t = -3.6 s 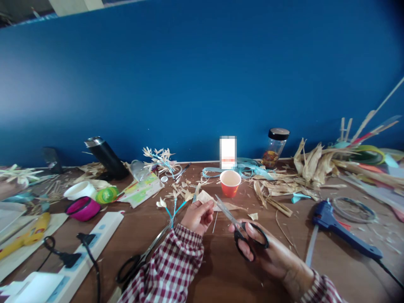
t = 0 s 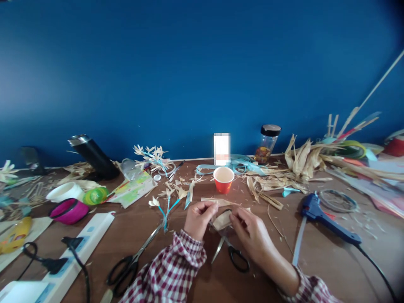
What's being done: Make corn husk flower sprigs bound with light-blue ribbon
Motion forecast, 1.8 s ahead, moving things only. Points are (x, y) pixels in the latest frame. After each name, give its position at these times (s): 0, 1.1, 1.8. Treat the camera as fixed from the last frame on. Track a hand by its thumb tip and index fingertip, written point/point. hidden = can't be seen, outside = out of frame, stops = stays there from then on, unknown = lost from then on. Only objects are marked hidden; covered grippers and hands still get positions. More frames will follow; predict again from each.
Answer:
small corn husk piece: (223, 221) (227, 218) (230, 228)
left hand: (219, 205)/(219, 208) (198, 195)/(199, 189) (234, 229)/(232, 217)
right hand: (231, 214)/(236, 226) (234, 211)/(234, 221) (234, 213)/(235, 206)

